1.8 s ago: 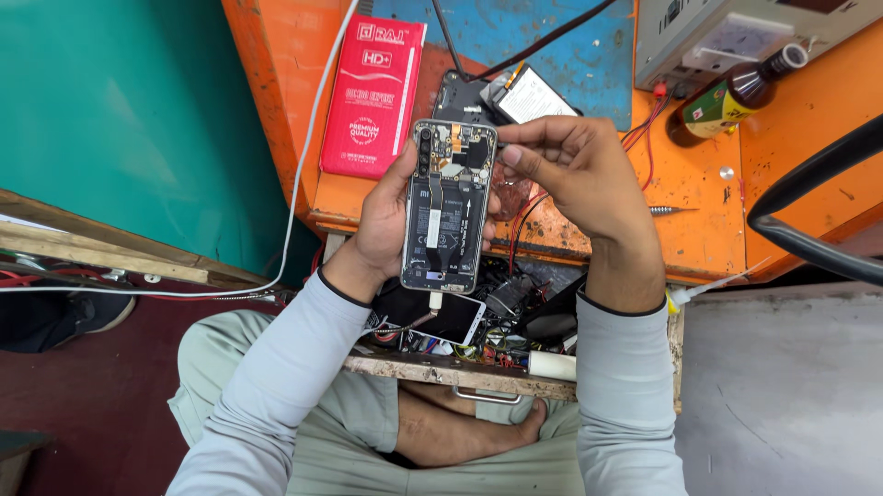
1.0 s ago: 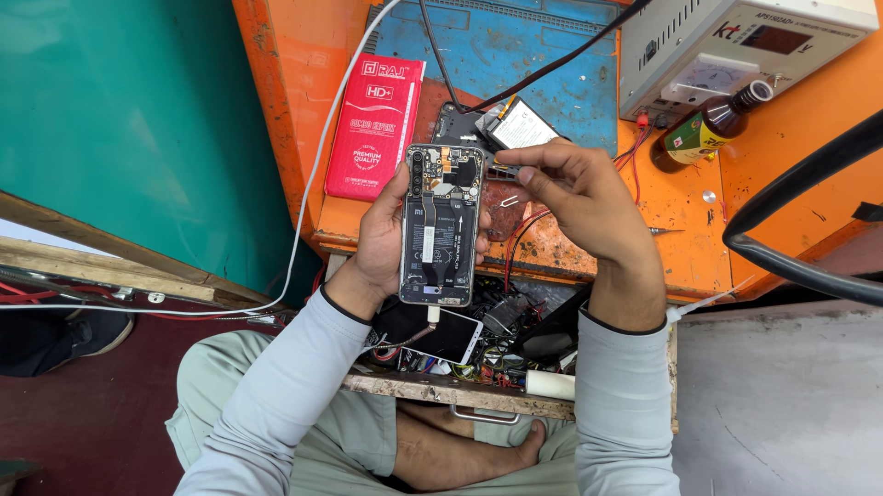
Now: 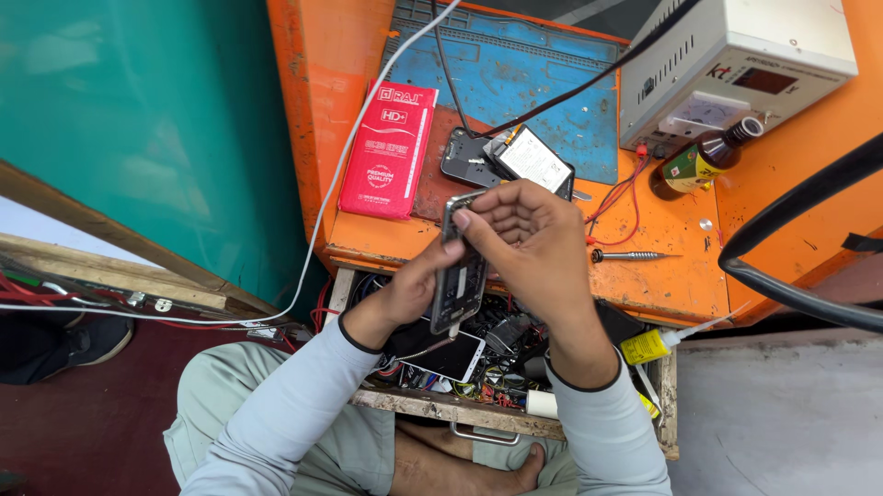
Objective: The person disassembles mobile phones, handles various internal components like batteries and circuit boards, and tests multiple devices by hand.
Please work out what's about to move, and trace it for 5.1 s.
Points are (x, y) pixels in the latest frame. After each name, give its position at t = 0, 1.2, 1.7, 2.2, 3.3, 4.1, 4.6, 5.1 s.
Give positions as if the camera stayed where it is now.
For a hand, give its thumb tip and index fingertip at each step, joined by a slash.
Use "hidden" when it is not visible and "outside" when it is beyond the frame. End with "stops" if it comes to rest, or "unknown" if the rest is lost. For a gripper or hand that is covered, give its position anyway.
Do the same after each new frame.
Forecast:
black smartphone with open back: (459, 265) (449, 269) (454, 269) (455, 272) (417, 249) (413, 246) stops
phone circuit board: hidden (464, 233) (467, 231) (468, 236) (477, 245) (485, 239) stops
left hand: (449, 237)/(493, 230) (443, 262)/(490, 212) (428, 235)/(493, 241) (434, 233)/(491, 241) (368, 211)/(459, 191) (408, 244)/(449, 188) stops
right hand: (461, 216)/(472, 206) (481, 255)/(484, 236) (497, 230)/(485, 195) (464, 282)/(478, 238) (493, 268)/(498, 266) (505, 262)/(514, 257) (507, 263)/(516, 258) (510, 262)/(503, 242)

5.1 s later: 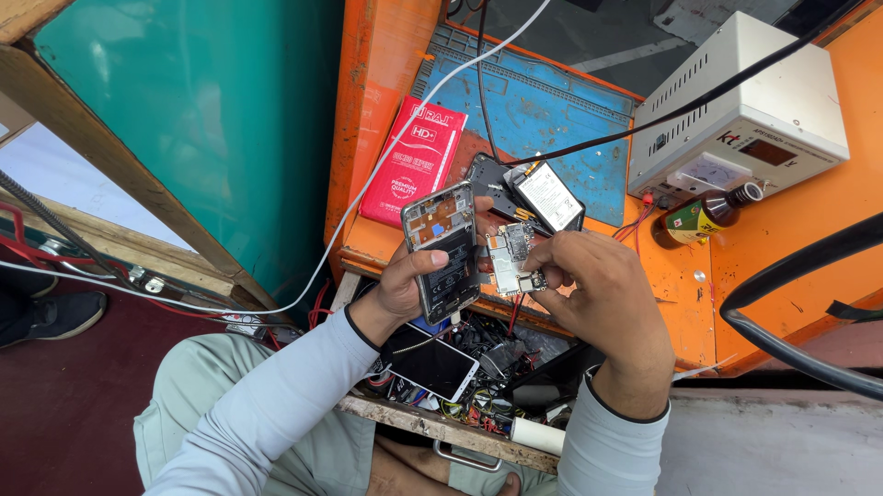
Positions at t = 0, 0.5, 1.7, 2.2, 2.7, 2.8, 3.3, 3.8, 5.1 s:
black smartphone with open back: (441, 255) (441, 252) (441, 252) (441, 253) (443, 255) (442, 256) (444, 259) (448, 262) (475, 271)
left hand: (441, 257)/(484, 204) (440, 255)/(484, 203) (440, 258)/(482, 205) (438, 258)/(482, 206) (440, 261)/(483, 208) (439, 259)/(482, 207) (415, 237)/(477, 207) (419, 240)/(488, 212) (509, 309)/(488, 228)
right hand: (535, 285)/(534, 265) (535, 282)/(529, 252) (537, 283)/(523, 244) (538, 272)/(530, 251) (547, 276)/(531, 262) (544, 280)/(530, 268) (550, 276)/(535, 259) (532, 275)/(527, 260) (544, 271)/(538, 257)

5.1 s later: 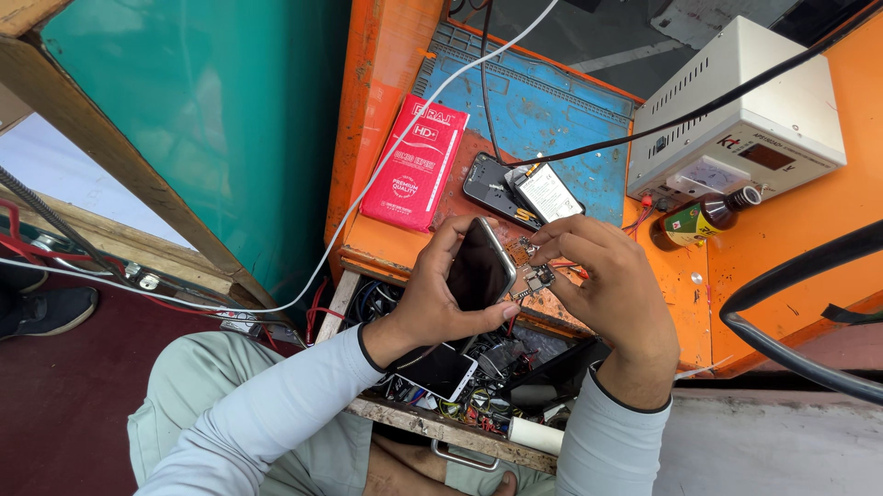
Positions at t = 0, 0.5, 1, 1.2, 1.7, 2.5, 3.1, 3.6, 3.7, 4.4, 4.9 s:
black smartphone with open back: (479, 270) (474, 269) (457, 293) (460, 299) (471, 311) (469, 311) (471, 313) (471, 306) stops
phone circuit board: (528, 270) (523, 270) (518, 287) (502, 293) (495, 267) (494, 265) stops
left hand: (512, 310)/(492, 227) (504, 313)/(491, 225) (455, 275)/(505, 231) (449, 255)/(508, 269) (461, 260)/(519, 280) (459, 252)/(517, 283) (456, 244)/(517, 273) (452, 241)/(516, 259) (452, 242)/(515, 258) (454, 253)/(512, 257) (462, 260)/(506, 254)
right hand: (548, 272)/(542, 257) (549, 272)/(542, 260) (545, 284)/(540, 273) (521, 289)/(523, 274) (514, 283)/(506, 249) (515, 273)/(514, 247) (509, 270)/(511, 247) (528, 253)/(536, 226) (527, 278)/(529, 225) (509, 294)/(512, 244) (504, 289)/(515, 246)

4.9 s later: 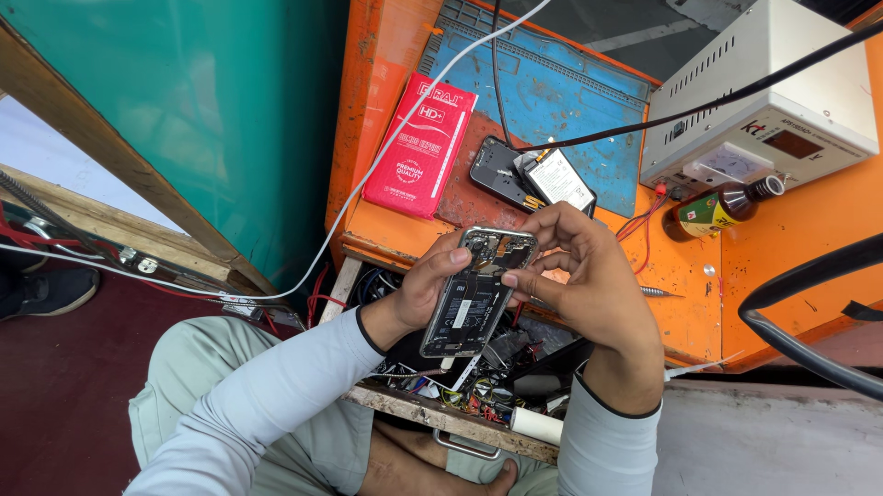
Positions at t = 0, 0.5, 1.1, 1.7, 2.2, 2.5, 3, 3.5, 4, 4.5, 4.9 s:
black smartphone with open back: (476, 293) (474, 293) (471, 292) (470, 289) (470, 289) (470, 289) (469, 288) (470, 288) (470, 290) (469, 290) (461, 275)
left hand: (464, 251)/(509, 244) (455, 237)/(517, 249) (449, 232)/(514, 242) (450, 229)/(514, 241) (450, 227)/(513, 241) (450, 227)/(515, 243) (449, 228)/(515, 244) (448, 229)/(513, 243) (450, 229)/(512, 243) (451, 232)/(514, 244) (469, 248)/(469, 185)
right hand: (507, 281)/(519, 237) (519, 284)/(515, 227) (514, 276)/(515, 224) (513, 273)/(514, 221) (513, 273)/(515, 221) (514, 273)/(515, 222) (512, 272)/(515, 220) (513, 274)/(513, 221) (516, 262)/(515, 223) (520, 248)/(517, 227) (488, 308)/(494, 240)

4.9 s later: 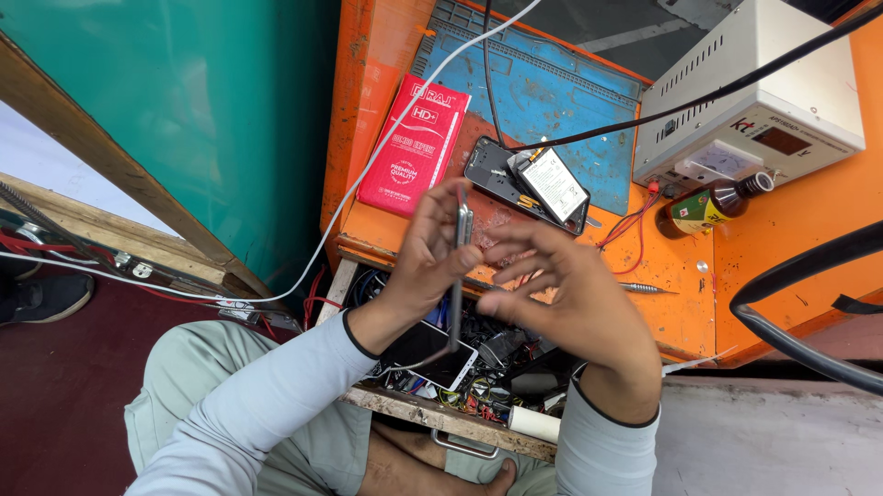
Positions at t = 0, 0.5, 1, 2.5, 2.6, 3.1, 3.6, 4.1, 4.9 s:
black smartphone with open back: (458, 276) (472, 244) (474, 237) (447, 185) stops
white smartphone: (433, 355) (433, 355) (433, 355) (433, 355) (433, 355) (433, 355) (433, 355) (433, 355) (497, 361)
left hand: (466, 248)/(466, 185) (446, 201)/(456, 170) (441, 210)/(448, 166) (441, 383)/(445, 365) (442, 375)/(441, 349) (450, 395)/(462, 340) (446, 374)/(453, 324) (446, 374)/(451, 326) (499, 355)/(494, 343)
right hand: (485, 308)/(491, 240) (499, 280)/(486, 251) (499, 246)/(494, 242) (525, 366)/(606, 376) (525, 372)/(608, 376) (518, 370)/(614, 372) (519, 369)/(619, 376) (520, 369)/(620, 377) (535, 404)/(540, 371)

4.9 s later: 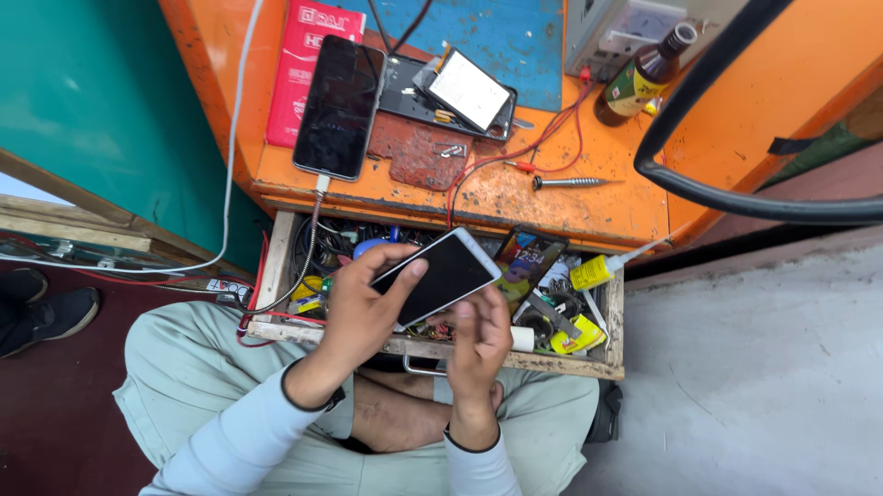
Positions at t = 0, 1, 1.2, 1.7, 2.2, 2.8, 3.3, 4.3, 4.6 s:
white smartphone: (433, 278) (425, 273) (426, 273) (430, 270) (413, 272) (416, 271) (416, 272) (450, 275) (452, 274)
left hand: (421, 268)/(418, 257) (408, 267)/(406, 232) (407, 270)/(403, 235) (435, 306)/(409, 228) (419, 299)/(397, 231) (424, 294)/(398, 232) (427, 296)/(401, 232) (377, 295)/(370, 279) (378, 295)/(372, 278)
right hand: (469, 310)/(477, 278) (449, 304)/(445, 288) (450, 297)/(444, 283) (467, 287)/(449, 288) (460, 295)/(436, 293) (468, 289)/(439, 279) (450, 291)/(436, 276) (472, 286)/(473, 271) (475, 287)/(475, 272)

